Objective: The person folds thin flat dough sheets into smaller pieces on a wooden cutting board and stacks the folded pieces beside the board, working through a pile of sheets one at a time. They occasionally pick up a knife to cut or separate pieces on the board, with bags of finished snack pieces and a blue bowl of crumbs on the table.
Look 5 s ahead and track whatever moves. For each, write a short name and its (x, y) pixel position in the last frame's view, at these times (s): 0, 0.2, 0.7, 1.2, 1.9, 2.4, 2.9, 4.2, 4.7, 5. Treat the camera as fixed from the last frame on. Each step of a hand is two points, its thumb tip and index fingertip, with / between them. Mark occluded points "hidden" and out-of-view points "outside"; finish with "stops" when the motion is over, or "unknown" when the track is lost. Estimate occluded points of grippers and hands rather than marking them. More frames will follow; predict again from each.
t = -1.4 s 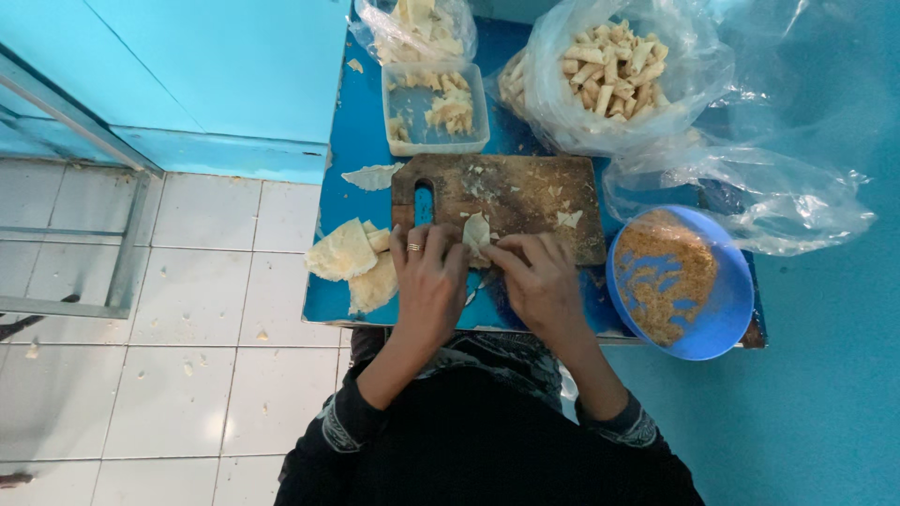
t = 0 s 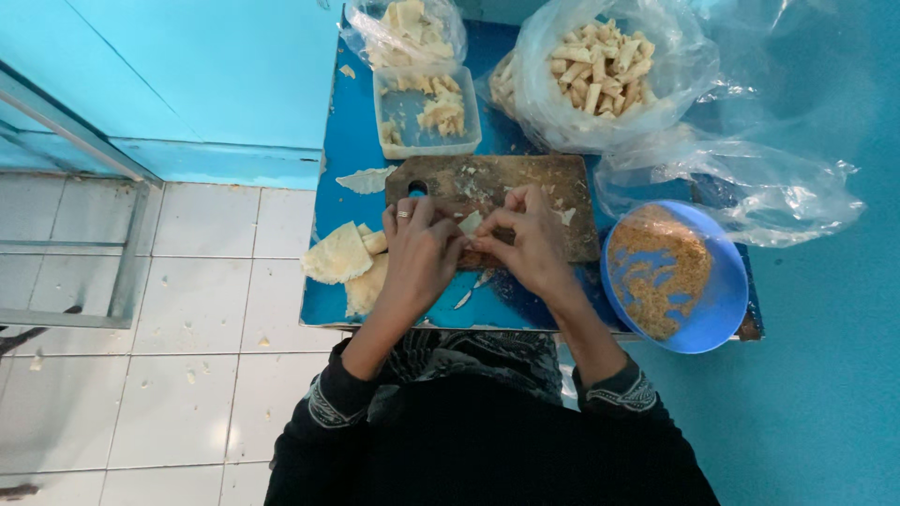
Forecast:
stack of pale dough sheets: (339, 254) (339, 254) (339, 254) (339, 254) (339, 254) (339, 254) (339, 254) (357, 257) stops
left hand: (463, 243)/(456, 235) (458, 240)/(457, 235) (462, 242)/(455, 238) (461, 238)/(457, 227) (438, 243)/(437, 214) (406, 261)/(400, 239) (447, 250)/(456, 228) (348, 257)/(339, 240) (344, 249)/(334, 226) (353, 249)/(338, 222)
right hand: (474, 248)/(486, 233) (474, 243)/(480, 234) (474, 243)/(485, 236) (477, 233)/(483, 227) (477, 227)/(484, 220) (477, 235)/(485, 226) (476, 252)/(468, 225) (416, 238)/(406, 201) (366, 271)/(358, 209) (356, 259)/(359, 196)

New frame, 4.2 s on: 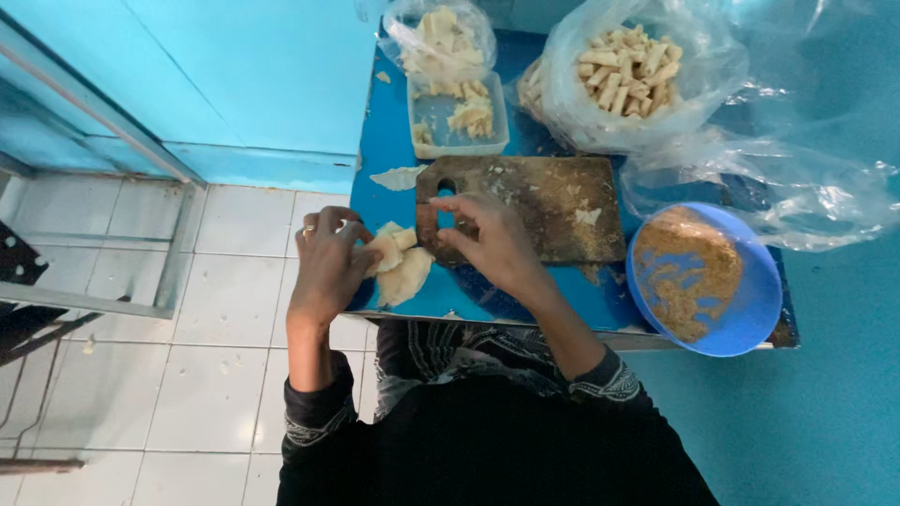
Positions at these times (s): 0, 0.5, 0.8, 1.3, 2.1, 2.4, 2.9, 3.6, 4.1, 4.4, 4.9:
thin pale dough wrapper: hidden (377, 241) (381, 233) (559, 228) (499, 255) (517, 257) (513, 266) (475, 270) (503, 272) (485, 278) (458, 268)
thin pale dough wrapper: hidden (378, 241) (381, 233) (559, 227) (499, 254) (521, 253) (517, 263) (478, 269) (510, 266) (494, 273) (530, 266)
left hand: (375, 252)/(367, 236) (371, 244)/(363, 222) (380, 244)/(367, 218) (379, 240)/(362, 213) (470, 256)/(490, 252) (464, 272)/(478, 261) (479, 276)/(473, 244) (453, 271)/(462, 258) (487, 288)/(494, 272) (477, 281)/(483, 275) (452, 272)/(458, 274)
right hand: (440, 235)/(432, 200) (391, 265)/(387, 205) (383, 253)/(388, 193) (574, 227)/(582, 191) (516, 258)/(521, 244) (547, 251)/(531, 242) (535, 269)/(529, 249) (504, 297)/(504, 282) (514, 271)/(518, 244) (502, 288)/(503, 273) (559, 255)/(557, 247)

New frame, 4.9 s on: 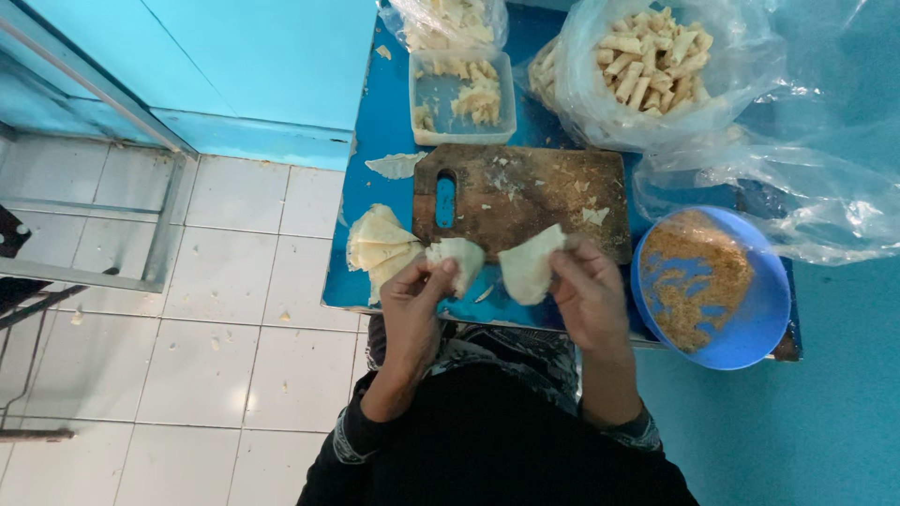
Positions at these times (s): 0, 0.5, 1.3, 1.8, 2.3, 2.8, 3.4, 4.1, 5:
thin pale dough wrapper: (456, 261) (467, 271) (463, 271) (489, 277) (520, 268) (523, 245) (525, 239) (526, 238) (528, 244)
thin pale dough wrapper: (530, 264) (509, 217) stops
left hand: (450, 266)/(455, 268) (451, 274)/(452, 268) (440, 272)/(444, 267) (473, 289)/(476, 280) (501, 264)/(490, 253) (510, 254)/(508, 232) (518, 250)/(516, 234) (519, 251)/(519, 235) (512, 251)/(511, 231)
right hand: (561, 254)/(559, 244) (518, 250)/(521, 223) (536, 230)/(536, 215) (534, 260)/(534, 219) (526, 251)/(539, 206) (519, 188)/(511, 156) (421, 144)/(419, 112) (419, 149)/(426, 104) (543, 186)/(528, 163)

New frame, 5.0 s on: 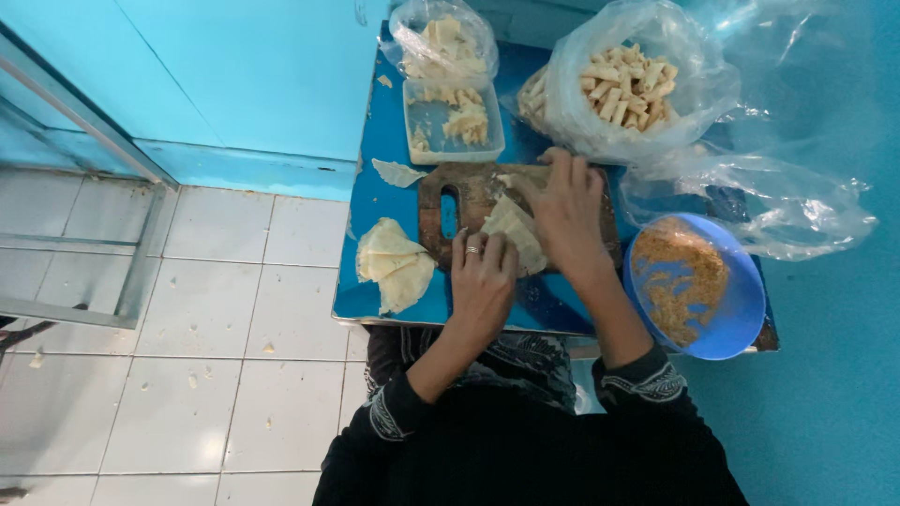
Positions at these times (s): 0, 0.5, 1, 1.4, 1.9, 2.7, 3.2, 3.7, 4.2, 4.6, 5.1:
thin pale dough wrapper: (525, 252) (522, 251) (520, 254) (517, 250) (503, 251) (506, 246) stops
left hand: (507, 262)/(506, 243) (501, 259)/(502, 242) (498, 263)/(498, 249) (488, 260)/(492, 252) (473, 265)/(480, 247) (450, 267)/(446, 256) (465, 274)/(451, 259) (472, 270)/(468, 266) (469, 272)/(465, 266) (470, 272)/(470, 263) (478, 262)/(478, 246)
right hand: (533, 201)/(518, 180) (537, 197)/(531, 181) (547, 235)/(499, 212) (541, 219)/(489, 194) (653, 273)/(641, 227) (639, 344)/(648, 271) (645, 307)/(655, 277) (509, 266)/(501, 242) (535, 274)/(528, 254) (530, 271)/(525, 252) (525, 268)/(522, 253)

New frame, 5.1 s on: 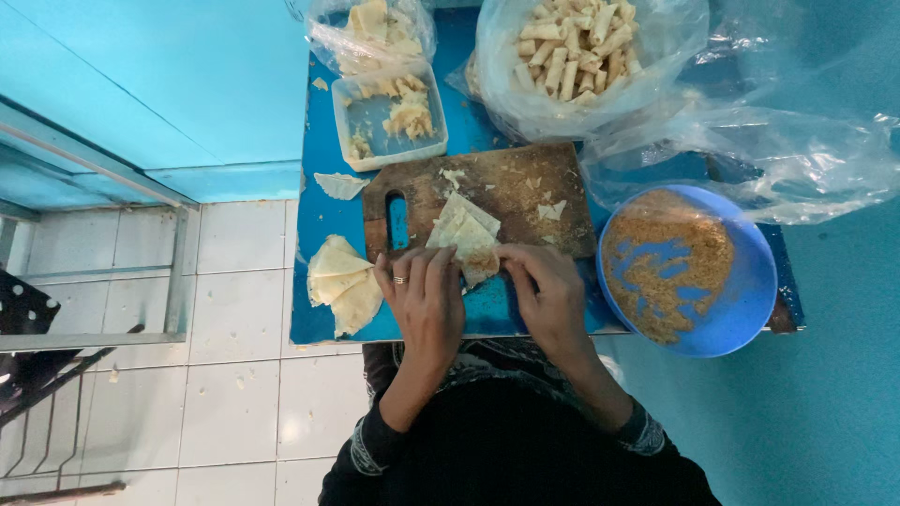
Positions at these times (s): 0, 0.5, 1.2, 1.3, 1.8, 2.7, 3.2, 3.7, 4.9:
thin pale dough wrapper: (472, 256) (474, 259) (465, 259) (466, 258) (467, 258) (470, 252) (469, 246) (470, 231) (479, 234)
left hand: (455, 263)/(450, 248) (461, 264)/(454, 255) (460, 267)/(459, 258) (466, 267)/(458, 258) (467, 263)/(461, 253) (463, 250)/(465, 243) (460, 241)/(459, 234) (466, 221)/(451, 209) (473, 258)/(452, 237)
right hand: (507, 263)/(500, 248) (500, 259)/(499, 245) (483, 282)/(476, 259) (481, 269)/(474, 256) (477, 250)/(479, 241) (484, 241)/(487, 234) (480, 231)/(492, 219) (481, 217)/(492, 208) (498, 234)/(497, 231)

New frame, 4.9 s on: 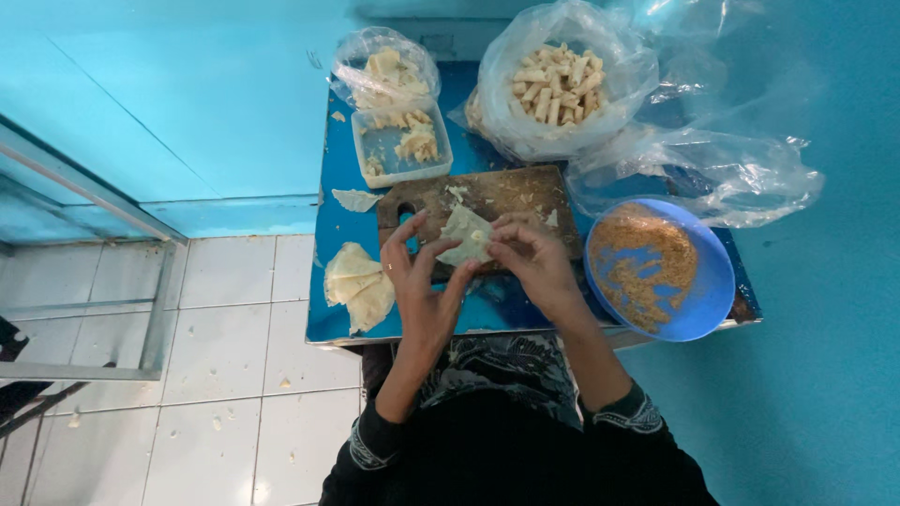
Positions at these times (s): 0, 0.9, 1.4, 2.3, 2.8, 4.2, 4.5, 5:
thin pale dough wrapper: (478, 239) (441, 270) (436, 271) (442, 273) (442, 272) (439, 294) (390, 296) (419, 270)
left hand: (471, 263)/(453, 244) (431, 273)/(419, 279) (433, 280)/(424, 276) (440, 286)/(434, 283) (435, 283)/(430, 277) (438, 300)/(432, 292) (380, 300)/(378, 285) (405, 261)/(414, 261)
right hand: (492, 246)/(491, 245) (468, 266)/(470, 247) (446, 279)/(450, 267) (451, 279)/(455, 271) (451, 273)/(455, 266) (448, 310)/(453, 292) (544, 332)/(559, 304) (726, 299)/(730, 276)

